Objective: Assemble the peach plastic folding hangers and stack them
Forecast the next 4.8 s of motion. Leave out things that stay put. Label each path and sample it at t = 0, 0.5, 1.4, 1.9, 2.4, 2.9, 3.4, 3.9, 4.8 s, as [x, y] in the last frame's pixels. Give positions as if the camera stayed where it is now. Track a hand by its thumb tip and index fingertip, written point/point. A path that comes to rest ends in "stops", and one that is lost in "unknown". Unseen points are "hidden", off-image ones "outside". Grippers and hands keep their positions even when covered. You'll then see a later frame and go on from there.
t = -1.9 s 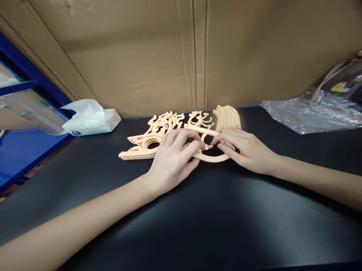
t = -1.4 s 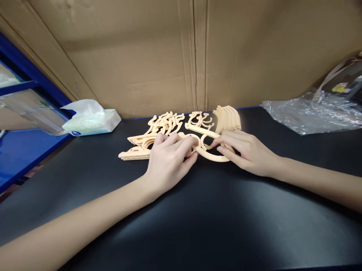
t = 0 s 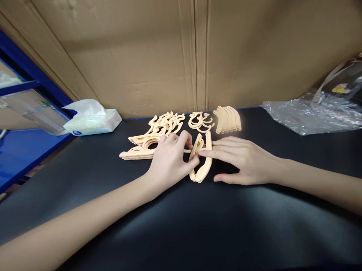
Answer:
peach plastic folding hanger: [201, 158] [201, 160] [208, 151] [207, 150] [211, 153] [213, 152] [212, 150] [213, 149] [214, 152]
peach hanger end piece: hidden [223, 156] [244, 157] [233, 151] [234, 147] [236, 147] [237, 144] [236, 145] [238, 152]
left hand: [197, 153]/[192, 148] [193, 152]/[191, 148] [204, 155]/[205, 153] [212, 161]/[212, 162] [212, 162]/[209, 164] [215, 161]/[214, 162] [213, 158]/[210, 162] [213, 157]/[210, 161] [216, 160]/[213, 165]
right hand: [215, 176]/[201, 153] [227, 149]/[213, 144] [236, 155]/[243, 157] [231, 153]/[234, 153] [228, 151]/[227, 149] [232, 144]/[234, 148] [232, 150]/[230, 151] [230, 149]/[224, 151] [229, 154]/[234, 159]

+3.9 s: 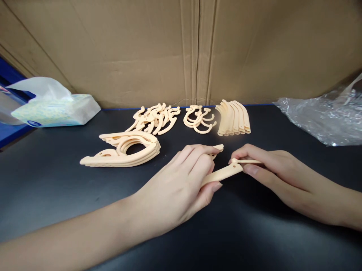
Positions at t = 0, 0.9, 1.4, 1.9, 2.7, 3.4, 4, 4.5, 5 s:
peach plastic folding hanger: [215, 167] [218, 170] [218, 170] [218, 172] [219, 174] [219, 174] [221, 177] stops
peach hanger end piece: [250, 161] [251, 171] [250, 173] [249, 176] [252, 179] [250, 180] [257, 182] stops
left hand: [216, 181]/[211, 186] [220, 186]/[215, 189] [220, 188]/[214, 188] [221, 191]/[215, 190] [221, 192]/[215, 193] [220, 193]/[217, 190] [224, 197]/[221, 191] [224, 197]/[220, 193] [223, 196]/[218, 196]
right hand: [241, 167]/[231, 168] [239, 174]/[243, 179] [245, 178]/[250, 184] [253, 171]/[251, 177] [249, 180]/[245, 179] [248, 178]/[249, 183] [243, 184]/[245, 179] stops

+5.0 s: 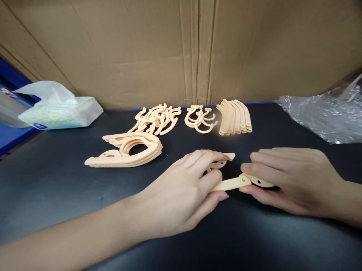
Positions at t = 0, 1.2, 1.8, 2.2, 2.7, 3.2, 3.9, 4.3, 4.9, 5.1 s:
peach plastic folding hanger: [223, 176] [202, 196] [201, 203] [203, 197] [204, 186] [207, 178] [234, 191] [229, 187] [226, 187] [225, 187]
peach hanger end piece: [260, 181] [255, 168] [231, 207] [228, 205] [230, 186] [232, 167] hidden hidden hidden hidden
left hand: [225, 194]/[220, 194] [194, 165]/[209, 161] [198, 166]/[207, 162] [198, 170]/[208, 165] [198, 160]/[211, 165] [192, 155]/[209, 162] [207, 194]/[231, 165] [213, 201]/[232, 164] [237, 232]/[230, 164] [239, 224]/[227, 165]
right hand: [244, 180]/[250, 177] [268, 220]/[251, 226] [252, 267]/[251, 240] [254, 242]/[241, 242] [263, 217]/[227, 223] [243, 188]/[230, 182] [240, 192]/[230, 171] [237, 199]/[225, 170] [243, 178]/[233, 168] [245, 168]/[236, 161]

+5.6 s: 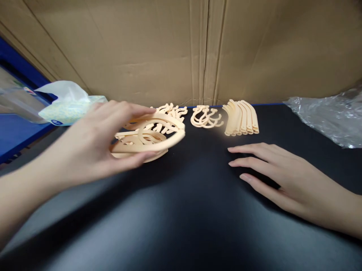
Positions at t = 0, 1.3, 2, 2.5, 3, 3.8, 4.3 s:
peach plastic folding hanger: [148, 134] [138, 141] stops
left hand: [156, 153]/[154, 115] [134, 152]/[144, 125] [137, 155]/[145, 124] [138, 155]/[142, 122] stops

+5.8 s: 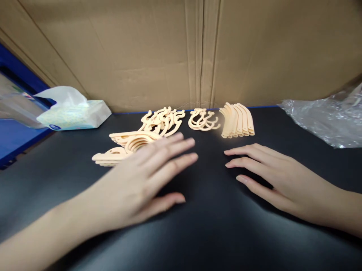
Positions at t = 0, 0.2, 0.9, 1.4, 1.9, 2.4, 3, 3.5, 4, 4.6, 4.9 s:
pair of peach hanger arms: hidden hidden [249, 119] [251, 119] [254, 115] [254, 109] [255, 102] [231, 162] [216, 189] stops
left hand: [183, 196]/[199, 158] [192, 214]/[211, 181] [189, 212]/[207, 180] [190, 211]/[207, 180] [190, 211]/[205, 179] [190, 211]/[205, 180] [190, 211]/[206, 179] [180, 183]/[192, 167] [188, 194]/[197, 181] [185, 203]/[192, 193] [185, 204]/[192, 191]
right hand: [242, 176]/[229, 170] [242, 176]/[227, 169] [247, 107]/[251, 100] [243, 112]/[246, 110] [248, 109]/[249, 106] [250, 106]/[253, 99] [254, 100]/[261, 90] [230, 160]/[216, 146] [223, 191]/[215, 191] [222, 196]/[208, 190] [221, 195]/[208, 187]

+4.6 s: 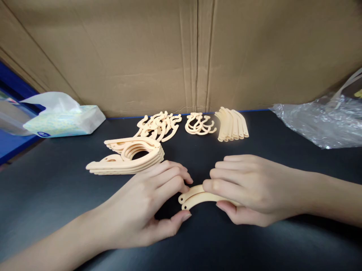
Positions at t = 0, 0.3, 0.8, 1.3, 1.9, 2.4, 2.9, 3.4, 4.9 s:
pair of peach hanger arms: [214, 197] [214, 195] [222, 195] stops
peach hanger hook: hidden hidden hidden hidden [196, 133] [228, 169] [231, 170] stops
left hand: [185, 210]/[191, 199] [185, 211]/[191, 197] [194, 232]/[202, 174] [193, 232]/[200, 175] [192, 233]/[201, 175] [194, 231]/[202, 175] [191, 229]/[202, 175] [185, 195]/[195, 164] [152, 123]/[145, 123]
right hand: [221, 201]/[207, 195] [221, 200]/[207, 193] [209, 139]/[208, 138] [191, 129]/[196, 132] [203, 136]/[207, 141] [242, 178]/[240, 180] [247, 181]/[242, 180] [247, 182]/[240, 181] [248, 178]/[242, 179]

